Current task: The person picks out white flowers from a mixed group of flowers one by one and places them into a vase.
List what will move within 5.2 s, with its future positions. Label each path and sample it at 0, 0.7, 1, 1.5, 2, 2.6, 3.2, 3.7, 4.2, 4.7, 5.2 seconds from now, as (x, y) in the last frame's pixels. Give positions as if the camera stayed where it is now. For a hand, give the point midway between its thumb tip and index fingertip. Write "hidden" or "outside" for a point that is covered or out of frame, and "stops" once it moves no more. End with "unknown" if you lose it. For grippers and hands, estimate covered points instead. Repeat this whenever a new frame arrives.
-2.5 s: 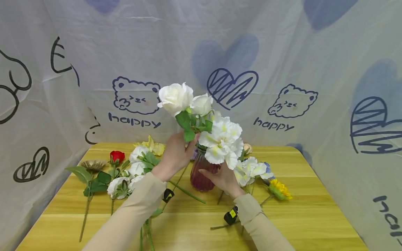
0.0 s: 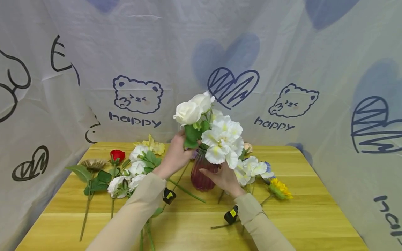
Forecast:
white peony stem with two blooms and a bud: (133, 185) (133, 185) (133, 185) (133, 185) (133, 185) (133, 185) (133, 185) (133, 185) (133, 192) (134, 183) (129, 174)
left hand: (198, 140) (202, 139) (199, 139) (180, 149) (157, 158) (136, 181) (135, 211) (153, 229) (159, 231) (155, 215) (148, 207)
right hand: (205, 156) (205, 156) (205, 157) (205, 156) (205, 154) (205, 154) (206, 179) (181, 201) (175, 208) stops

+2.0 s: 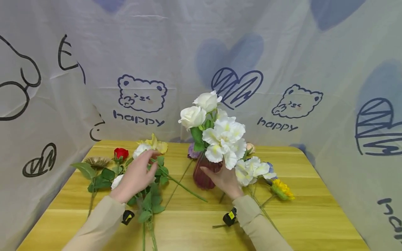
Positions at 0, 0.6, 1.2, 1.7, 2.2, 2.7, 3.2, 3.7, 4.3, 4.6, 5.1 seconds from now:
white peony stem with two blooms and a bud: (144, 196) (144, 196) (144, 196) (144, 196) (139, 189) (139, 180) (134, 171) (131, 156) (110, 145) (112, 136) (125, 125)
left hand: (160, 156) (139, 179) (137, 209) (155, 226) (161, 229) (157, 213) (150, 205) (144, 197) (139, 178) (143, 172) (149, 162)
right hand: (208, 153) (207, 154) (208, 178) (183, 200) (177, 206) (178, 206) (179, 204) (187, 197) (209, 172) (218, 156) (210, 150)

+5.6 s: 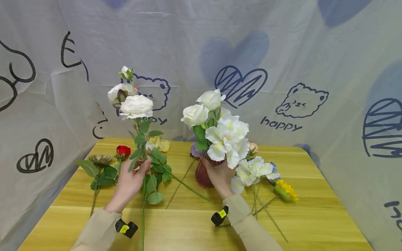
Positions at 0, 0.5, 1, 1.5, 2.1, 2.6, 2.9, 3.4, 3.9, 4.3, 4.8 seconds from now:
white peony stem with two blooms and a bud: (136, 115) (141, 107) (130, 96) (126, 89) (129, 78) (141, 93) (157, 94) (181, 96) (182, 98) (165, 102) (163, 101)
left hand: (153, 155) (157, 151) (158, 135) (166, 127) (176, 115) (180, 124) (186, 128) (198, 134) (193, 138) (194, 136) (178, 129)
right hand: (210, 149) (207, 151) (208, 151) (208, 152) (206, 153) (205, 155) (205, 156) (206, 152) stops

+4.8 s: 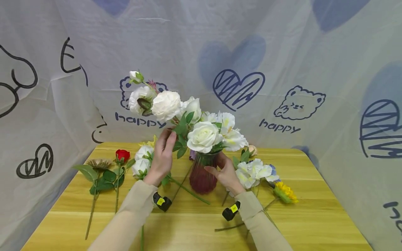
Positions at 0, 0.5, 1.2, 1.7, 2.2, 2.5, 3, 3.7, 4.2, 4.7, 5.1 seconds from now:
white peony stem with two blooms and a bud: (162, 105) (161, 105) (163, 110) (164, 110) (175, 115) (178, 118) (174, 113) stops
left hand: (177, 132) (170, 126) (181, 132) (183, 134) (189, 136) (191, 140) (190, 142) (173, 157) (153, 170) (143, 193) (147, 209)
right hand: (205, 155) (205, 155) (205, 155) (205, 155) (205, 155) (205, 155) (205, 156) (204, 156) (205, 157) (212, 174) (197, 189)

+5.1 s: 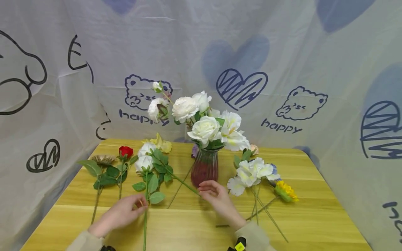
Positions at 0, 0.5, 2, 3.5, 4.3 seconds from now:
large white rose: (146, 176) (147, 176) (134, 158) (105, 96) (106, 82)
left hand: (149, 204) (155, 208) (142, 189) (152, 145) (175, 128)
right hand: (199, 186) (190, 191) (212, 162) (205, 163) (205, 163)

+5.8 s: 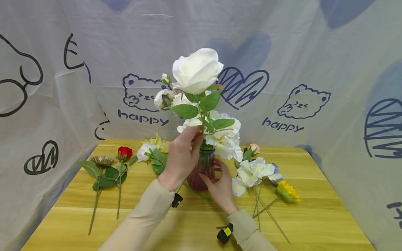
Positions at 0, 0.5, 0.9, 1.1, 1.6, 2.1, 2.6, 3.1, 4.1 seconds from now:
large white rose: (200, 87) (193, 107) (198, 123) (195, 120) (193, 116) (191, 123) (192, 126) stops
left hand: (202, 133) (203, 142) (203, 145) (203, 146) (201, 144) (201, 144) (192, 149) (174, 163) (177, 175)
right hand: (206, 163) (206, 164) (206, 164) (206, 164) (206, 164) (206, 165) (208, 167) (210, 175) (204, 184)

